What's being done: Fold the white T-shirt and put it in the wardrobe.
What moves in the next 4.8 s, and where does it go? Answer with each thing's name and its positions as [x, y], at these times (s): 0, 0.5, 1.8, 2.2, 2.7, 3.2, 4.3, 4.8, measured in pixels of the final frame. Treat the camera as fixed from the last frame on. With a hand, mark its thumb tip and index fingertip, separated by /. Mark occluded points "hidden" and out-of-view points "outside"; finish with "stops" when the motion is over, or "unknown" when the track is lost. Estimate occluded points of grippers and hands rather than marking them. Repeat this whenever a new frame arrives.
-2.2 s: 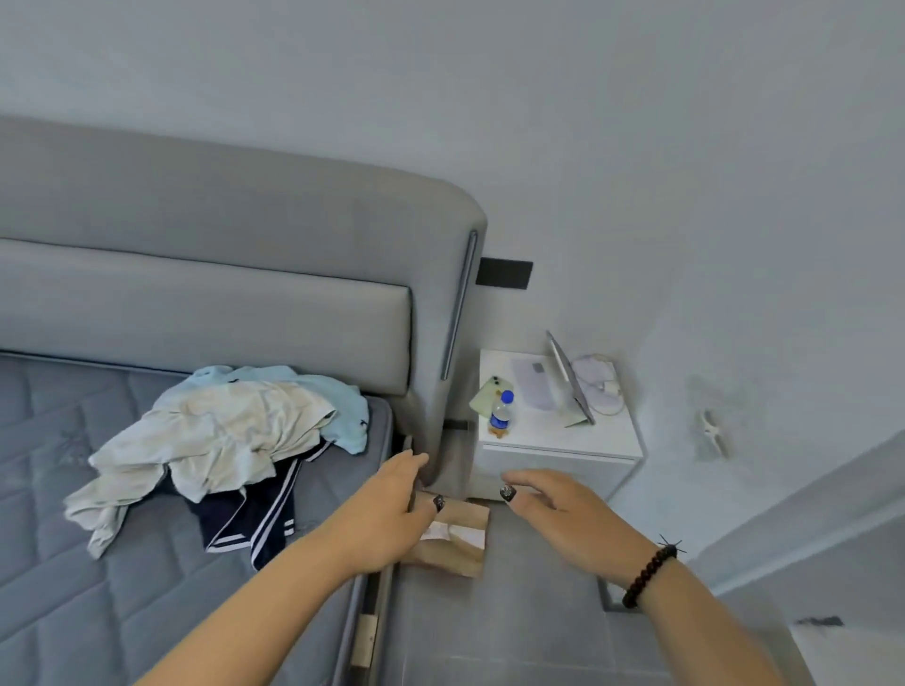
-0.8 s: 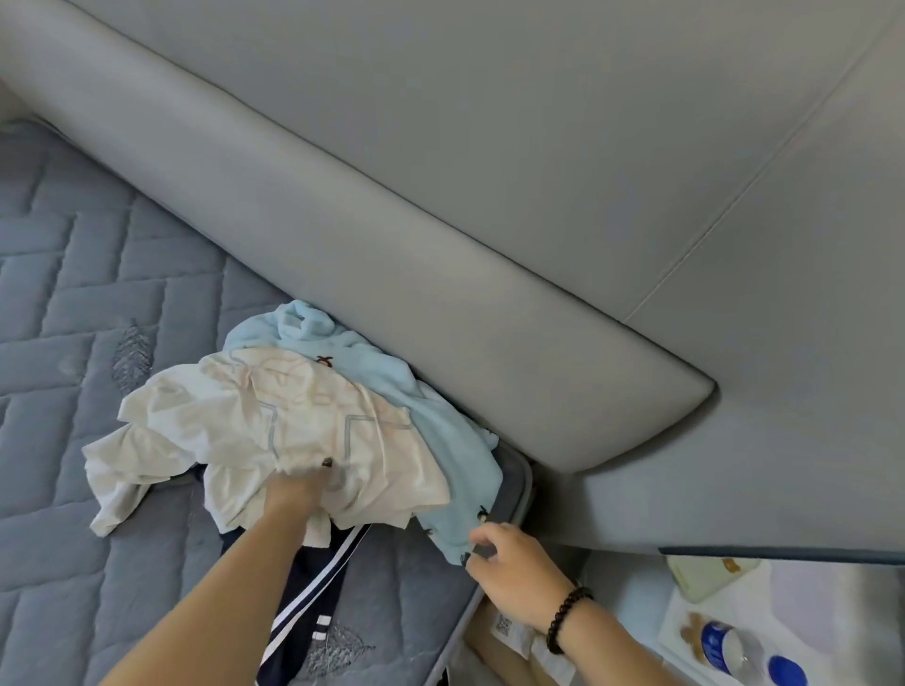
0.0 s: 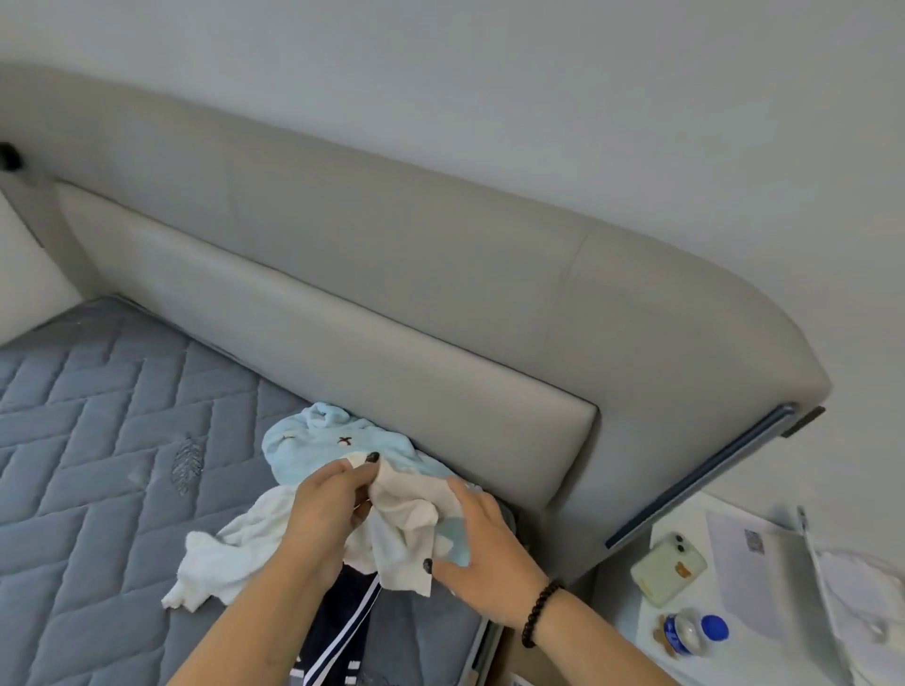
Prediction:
white T-shirt: [361, 530] outside hidden hidden hidden hidden hidden hidden
left hand: [380, 465]/[364, 473] outside unknown
right hand: [425, 554]/[446, 470] outside unknown

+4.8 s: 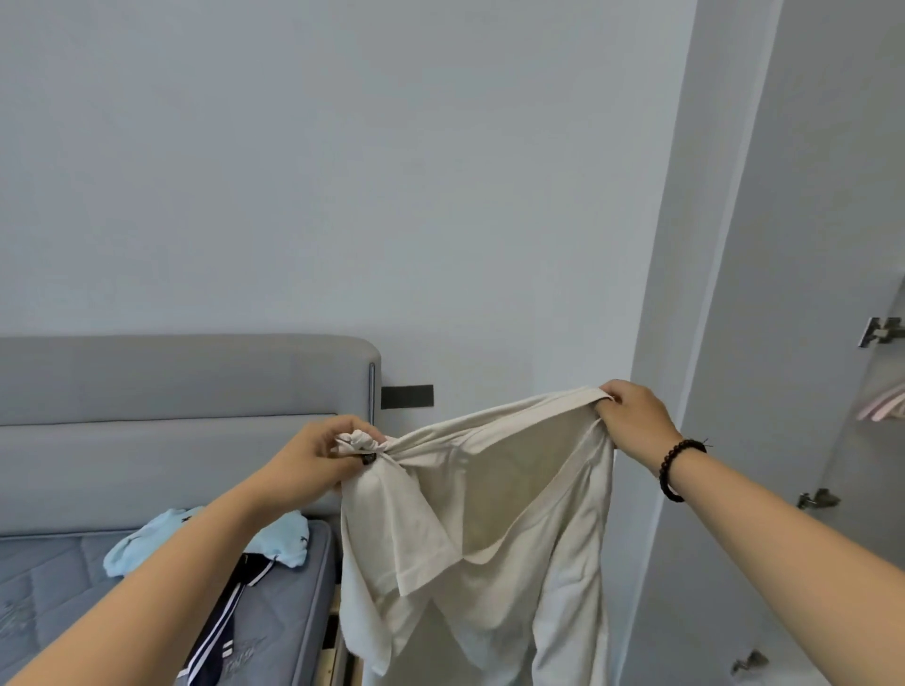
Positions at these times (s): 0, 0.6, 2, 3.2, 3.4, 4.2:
white T-shirt: [481, 552] [522, 583] [286, 583] outside outside outside
left hand: [363, 466]/[384, 455] [359, 474]/[373, 471] [209, 431]/[206, 467] [31, 532]/[31, 584] outside [108, 643]/[112, 671]
right hand: [604, 399]/[596, 415] [534, 385]/[536, 410] [443, 364]/[428, 374] [469, 503]/[461, 501] [510, 499]/[511, 518] outside

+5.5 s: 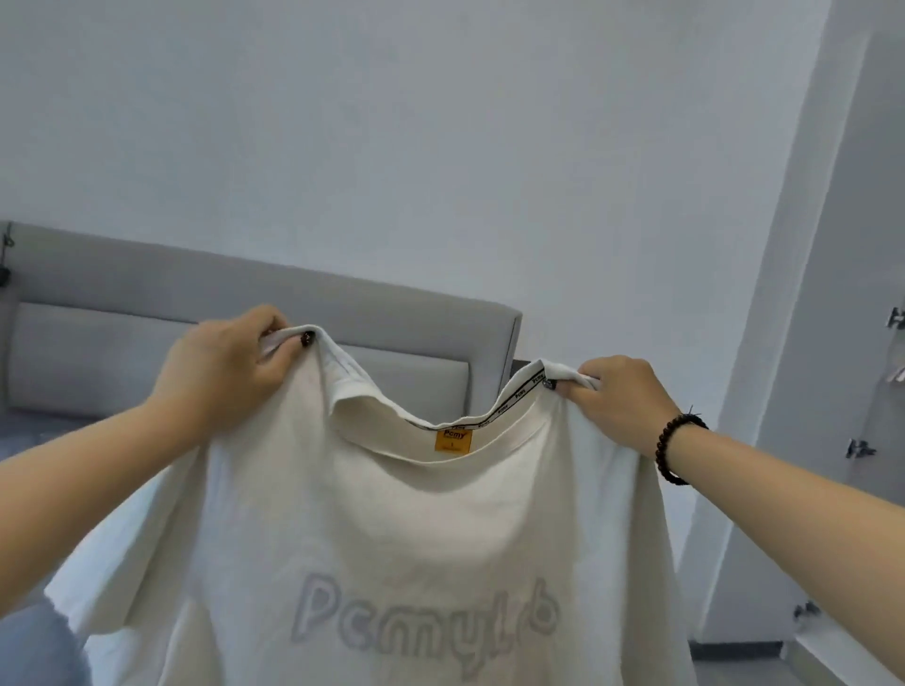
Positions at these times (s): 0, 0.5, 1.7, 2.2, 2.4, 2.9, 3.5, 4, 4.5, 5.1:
white T-shirt: [410, 566] [374, 519] outside outside outside outside outside outside outside outside
left hand: [300, 336]/[278, 343] [312, 388]/[284, 367] outside outside outside outside outside outside outside outside
right hand: [555, 377]/[605, 400] [461, 390]/[468, 390] outside outside outside outside outside outside outside outside

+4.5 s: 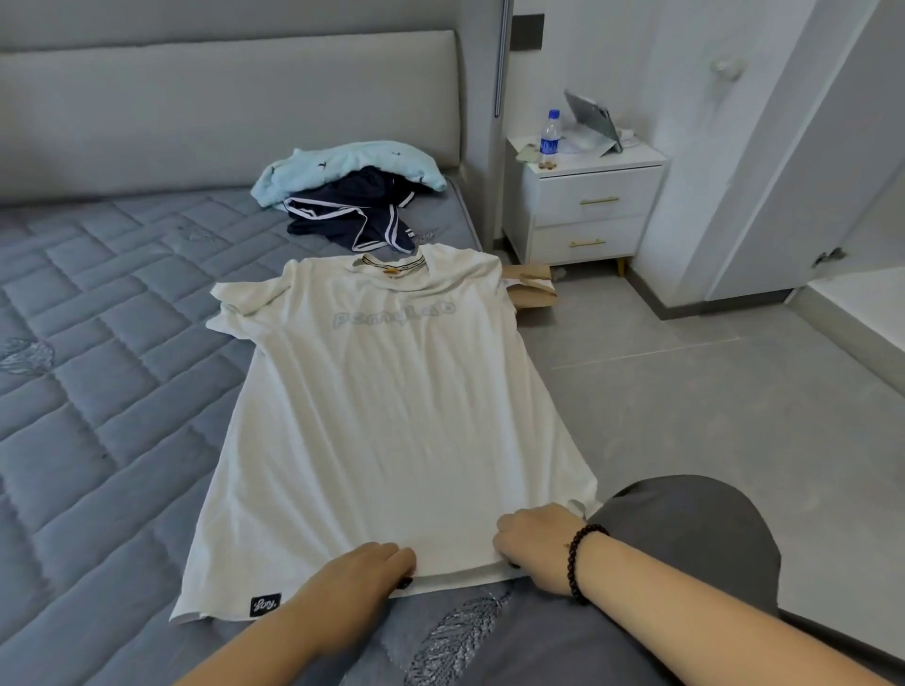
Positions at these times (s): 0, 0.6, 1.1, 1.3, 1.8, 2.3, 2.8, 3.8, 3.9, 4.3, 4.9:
white T-shirt: [389, 417] [392, 413] [393, 366] [393, 352] [398, 334] [395, 328] [388, 321] [418, 303] [414, 312] [423, 312] [409, 304]
left hand: [388, 588]/[407, 578] [402, 416]/[398, 394] [392, 329]/[378, 330] [370, 294]/[367, 317] [363, 278]/[359, 269] [353, 261]/[351, 263] [375, 261]/[349, 241] [436, 280]/[434, 254] [436, 283]/[438, 260] [434, 282]/[438, 272] [467, 309]/[467, 288]
right hand: [528, 544]/[514, 545] [483, 452]/[475, 444] [444, 331]/[449, 332] [446, 314]/[452, 323] [440, 255]/[429, 251] [444, 243]/[443, 248] [443, 234]/[436, 234] [535, 270]/[534, 275] [532, 294]/[533, 314] [526, 306]/[527, 311] [548, 317]/[547, 315]

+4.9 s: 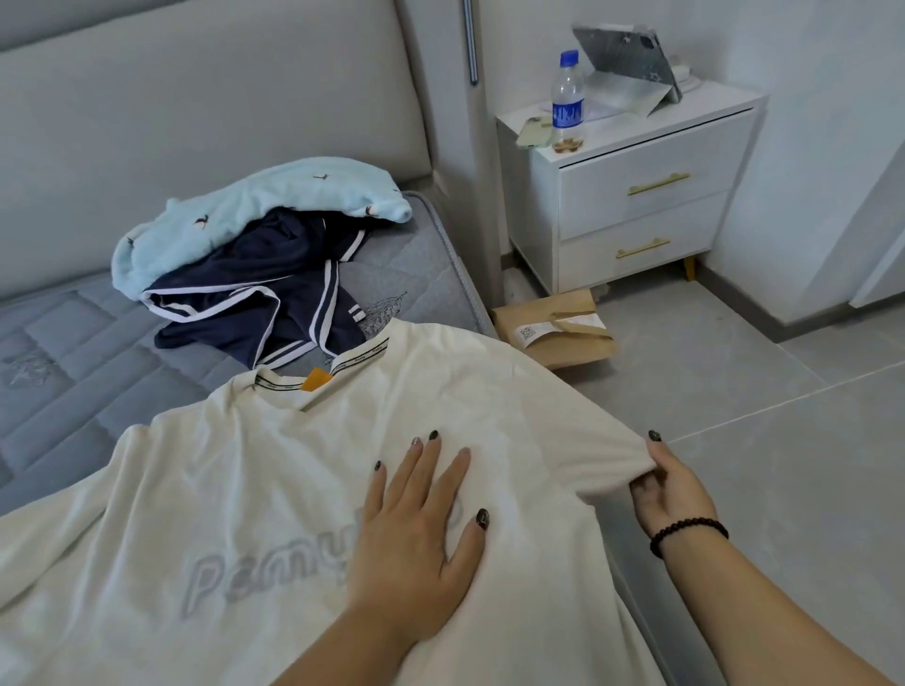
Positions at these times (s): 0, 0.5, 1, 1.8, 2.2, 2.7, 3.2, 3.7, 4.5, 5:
white T-shirt: [332, 552] [321, 580] [293, 597] [299, 628] [387, 606] [345, 605] [395, 613] [409, 597] [297, 680] [301, 672]
left hand: [477, 515]/[468, 449] [475, 514]/[465, 442] [453, 497]/[410, 429] [377, 485]/[386, 468] [448, 425]/[461, 398] [347, 420]/[370, 413] [484, 369]/[464, 388] [414, 353]/[400, 354] [450, 567]/[464, 567] [426, 483]/[372, 492]
right hand: [641, 445]/[636, 436] [566, 469]/[547, 483] [577, 388]/[594, 393] [491, 491]/[494, 485] [514, 506]/[505, 516] [506, 557]/[462, 515] [570, 516]/[559, 514] [571, 529]/[555, 494] [572, 540]/[562, 525] [601, 535]/[569, 510]

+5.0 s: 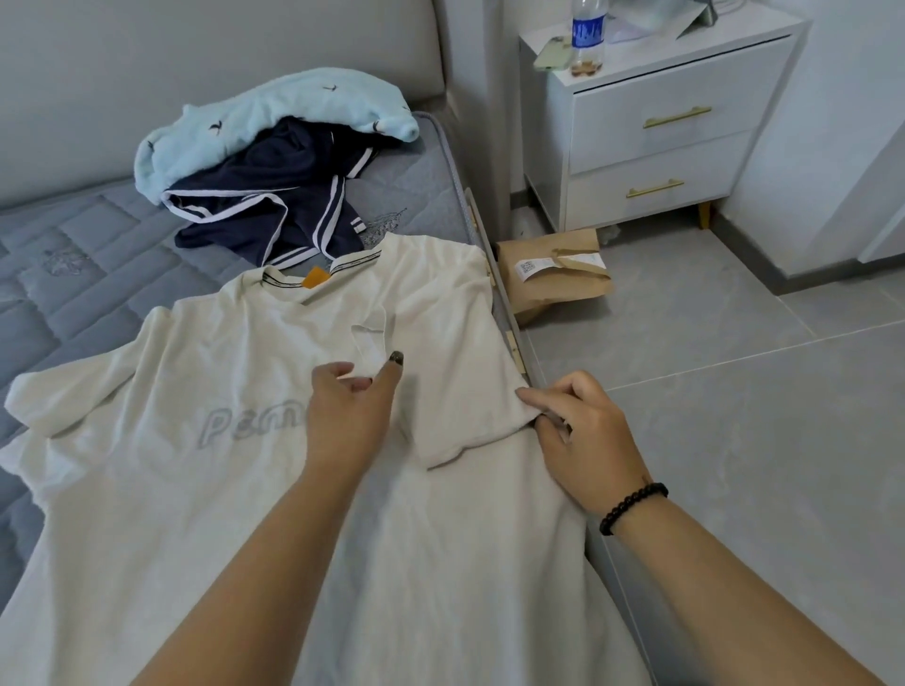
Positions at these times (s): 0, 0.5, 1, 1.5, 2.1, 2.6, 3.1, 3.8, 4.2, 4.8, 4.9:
white T-shirt: [290, 488] [327, 482] [362, 484] [324, 477] [277, 575] outside outside [266, 568] [229, 473] [147, 461] [131, 460]
left hand: [397, 355]/[355, 365] [352, 320]/[328, 305] [459, 260]/[449, 270] [493, 343]/[472, 293] [450, 461]/[417, 401] outside/[388, 659] outside outside/[22, 557] [14, 457]/[44, 489] [20, 459]/[21, 451] [15, 459]/[19, 449]
right hand: [545, 414]/[519, 391] [550, 418]/[528, 398] [550, 418]/[535, 404] [542, 428]/[538, 443] [551, 579]/[566, 628] outside outside [211, 573]/[202, 509] [150, 427]/[143, 408] [8, 303]/outside [20, 311]/[1, 298]

